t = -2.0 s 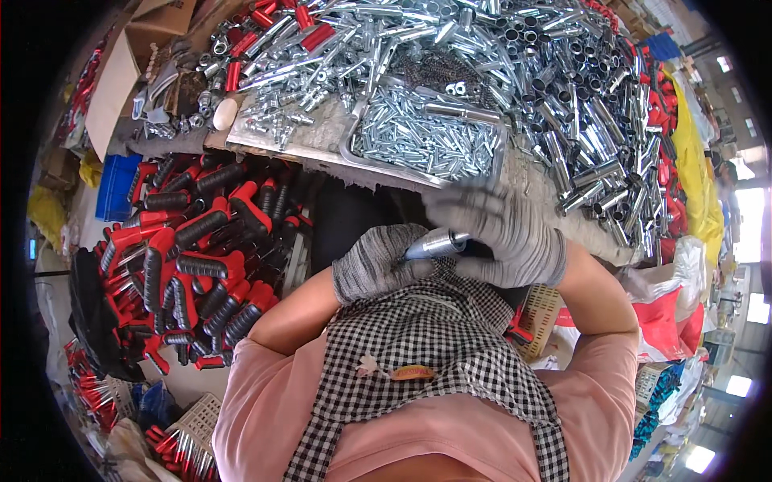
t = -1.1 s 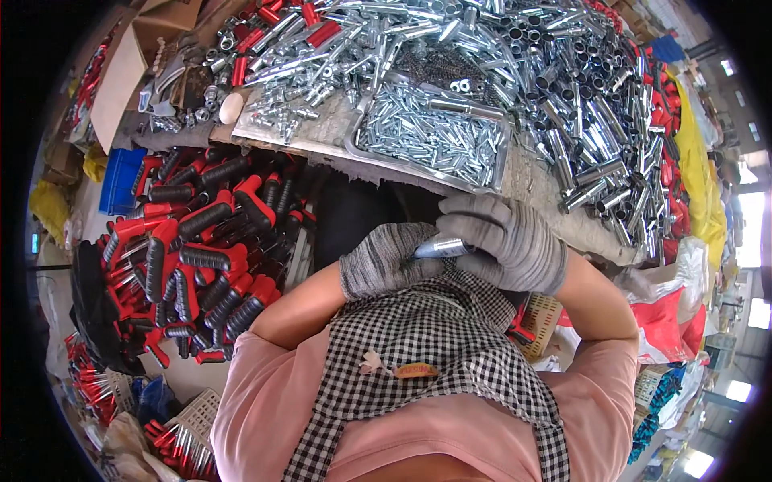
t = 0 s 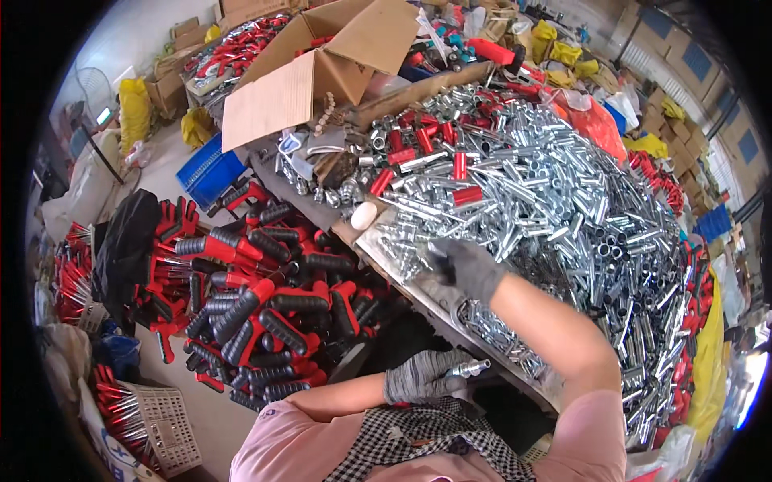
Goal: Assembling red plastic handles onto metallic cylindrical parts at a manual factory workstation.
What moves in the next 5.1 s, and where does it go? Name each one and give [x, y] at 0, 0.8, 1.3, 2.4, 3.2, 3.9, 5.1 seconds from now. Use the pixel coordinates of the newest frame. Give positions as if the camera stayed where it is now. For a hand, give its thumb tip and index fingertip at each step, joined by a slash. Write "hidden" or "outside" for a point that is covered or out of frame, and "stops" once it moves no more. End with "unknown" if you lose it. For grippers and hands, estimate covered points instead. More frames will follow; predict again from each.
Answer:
red-handled tool with chrome barrel: [466, 369] [463, 353] [470, 365] [506, 421] [466, 395] [490, 421] hidden
small metal cap nut: hidden hidden [496, 300] [529, 426] hidden hidden hidden
left hand: [463, 387]/[478, 364] [453, 367]/[472, 342] [462, 385]/[480, 358] [491, 436]/[507, 416] [455, 343]/[459, 351] [498, 401]/[504, 405] [492, 415]/[491, 414]
right hand: [435, 238]/[429, 246] [391, 144]/[392, 129] [501, 308]/[500, 283] [532, 429]/[550, 395] [479, 442]/[492, 412] [496, 417]/[489, 407] [485, 403]/[487, 387]

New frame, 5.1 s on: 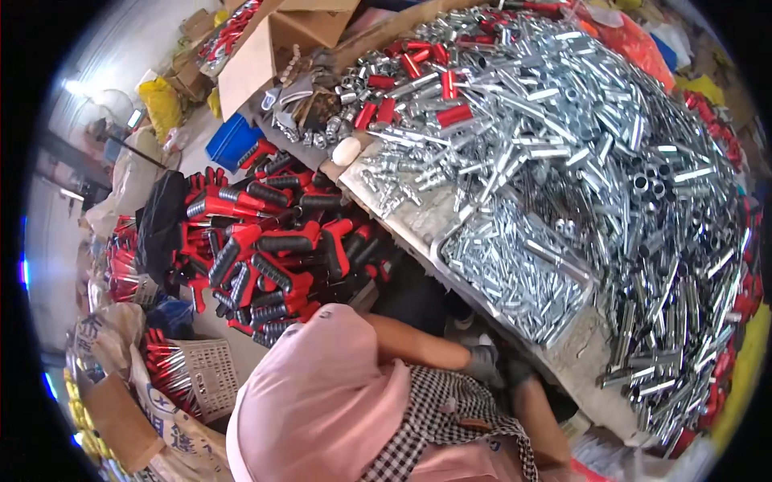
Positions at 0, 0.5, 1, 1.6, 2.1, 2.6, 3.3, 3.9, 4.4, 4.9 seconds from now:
red-handled tool with chrome barrel: hidden [479, 385] [538, 410] [525, 439] hidden hidden hidden hidden hidden hidden
left hand: [504, 370]/[506, 368] [441, 312]/[447, 330] [417, 189]/[426, 161] [351, 64]/[347, 64] [435, 124]/[435, 118] [357, 120]/[355, 93] [314, 119]/[313, 108] [348, 94]/[345, 95] [361, 81]/[354, 73] [237, 139]/[246, 133]
right hand: [500, 355]/[504, 336] [506, 426]/[492, 384] [570, 421]/[560, 405] [545, 343]/[540, 338] [533, 448]/[538, 445] [544, 408]/[548, 399] [564, 410]/[571, 407] [577, 360]/[582, 351] [580, 347]/[585, 344] [580, 348]/[588, 346]

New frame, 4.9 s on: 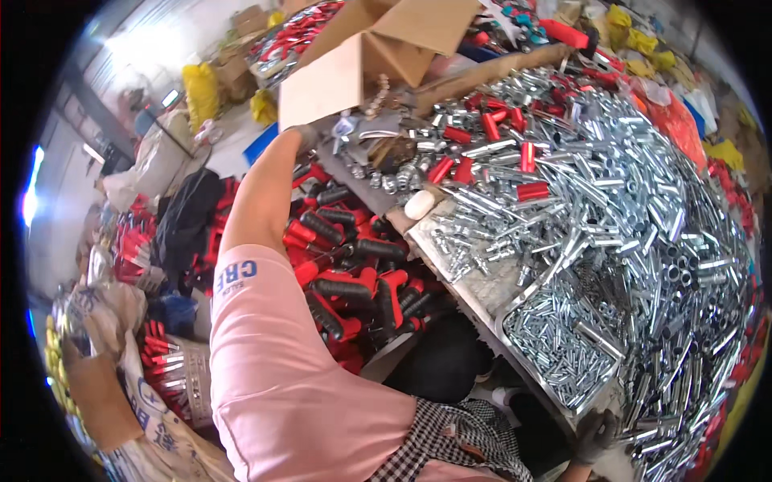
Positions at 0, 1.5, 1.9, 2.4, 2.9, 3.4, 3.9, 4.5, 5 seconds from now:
slim steel rod: hidden hidden hidden [628, 254] [561, 411] [577, 428] [597, 417] [605, 436] [582, 425]
left hand: [310, 151]/[320, 148] [597, 230]/[593, 213] [594, 241]/[593, 210] [627, 261]/[627, 247] [567, 418]/[582, 392] [585, 422]/[600, 407] [596, 416]/[620, 401] [626, 259]/[614, 238] [597, 408]/[609, 389]
right hand: [598, 416]/[605, 414] [597, 418]/[605, 416] [577, 438]/[587, 440] [569, 457]/[597, 453] [539, 432]/[551, 409] [570, 449]/[543, 427] [573, 441]/[572, 414] [591, 448]/[598, 431] [570, 434]/[573, 420]

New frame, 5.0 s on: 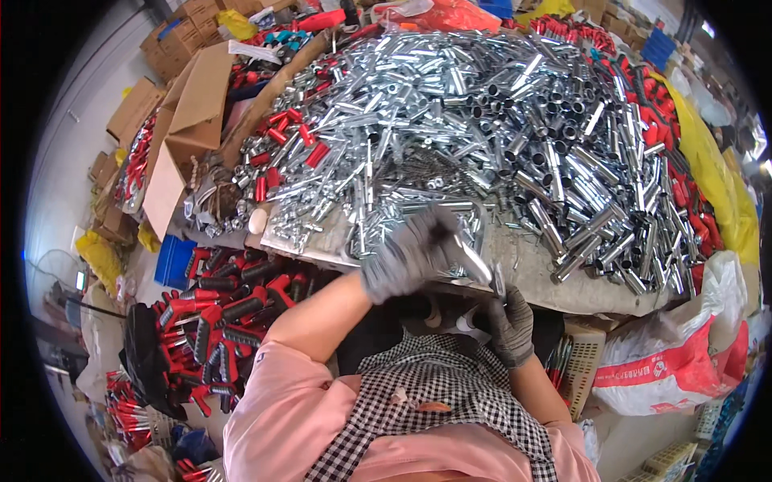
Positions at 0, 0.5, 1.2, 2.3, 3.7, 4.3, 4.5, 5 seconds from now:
slim steel rod: [498, 284] hidden hidden [548, 239] [501, 319] [464, 336] [466, 334] [513, 288]
short steel sleeve: [472, 259] [436, 311] [455, 215] [560, 213] [483, 296] [442, 327] [452, 333] [493, 270]
left hand: [460, 254]/[459, 232] [445, 292]/[446, 280] [462, 223]/[462, 193] [412, 148]/[412, 128] [398, 280]/[402, 264] [430, 337]/[442, 315] [441, 346]/[460, 321] [425, 214]/[428, 186]
right hand: [491, 300]/[488, 287] [452, 320]/[448, 306] [469, 250]/[472, 224] [555, 239]/[537, 235] [501, 326]/[492, 304] [467, 343]/[455, 314] [461, 340]/[456, 301] [505, 298]/[510, 283]

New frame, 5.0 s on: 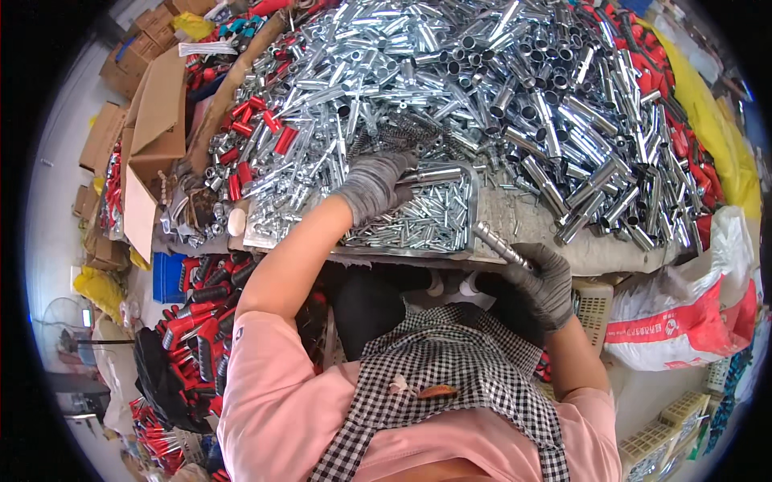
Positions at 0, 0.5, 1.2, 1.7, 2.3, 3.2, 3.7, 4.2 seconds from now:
slim steel rod: [516, 258] [507, 283] hidden hidden hidden hidden hidden hidden
short steel sleeve: [492, 240] [478, 270] hidden hidden hidden hidden hidden hidden
long chrome tube: [432, 176] [433, 252] [445, 328] [471, 272] [449, 303] [441, 312] [437, 316] [438, 303]
small round steel plug: [412, 153] [412, 153] [412, 153] [421, 200] [436, 282] hidden hidden hidden
left hand: [410, 186]/[409, 154] [393, 245]/[400, 225] [438, 313]/[446, 315] [422, 180]/[419, 161] [431, 266]/[435, 266] [439, 320]/[437, 309] [434, 331]/[420, 312] [419, 319]/[408, 304]
right hand: [508, 271]/[512, 252] [495, 295]/[501, 271] [443, 349]/[452, 298] [477, 295]/[484, 266] [448, 325]/[459, 279] [461, 325]/[455, 296] [463, 322]/[445, 299] [449, 318]/[442, 277]

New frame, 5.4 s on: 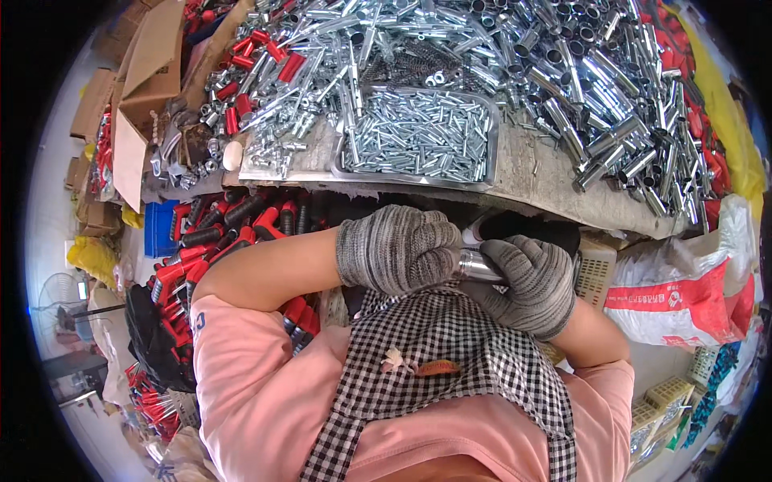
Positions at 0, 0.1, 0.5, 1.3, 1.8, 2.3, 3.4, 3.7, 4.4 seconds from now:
slim steel rod: hidden hidden hidden hidden [485, 231] hidden [459, 275] [455, 270] [429, 273]
long chrome tube: [478, 265] [478, 261] [480, 243] [425, 177] [448, 154] [452, 200] [417, 210] [420, 209] [413, 216]
red cylindrical sleeve: [291, 67] [291, 67] [291, 67] [291, 67] [282, 58] [350, 91] [375, 153] [379, 155] [392, 172]
left hand: [442, 273]/[444, 264] [439, 272]/[446, 259] [432, 247]/[454, 227] [385, 167]/[401, 135] [294, 66]/[283, 52] [333, 105]/[363, 62] [358, 155]/[376, 120] [366, 164]/[391, 135] [369, 165]/[412, 148]
right hand: [471, 288]/[489, 245] [471, 285]/[490, 242] [487, 264]/[498, 223] [465, 215]/[437, 189] [490, 203]/[454, 200] [497, 267]/[453, 222] [463, 258]/[426, 231] [456, 249]/[422, 233] [434, 242]/[405, 236]

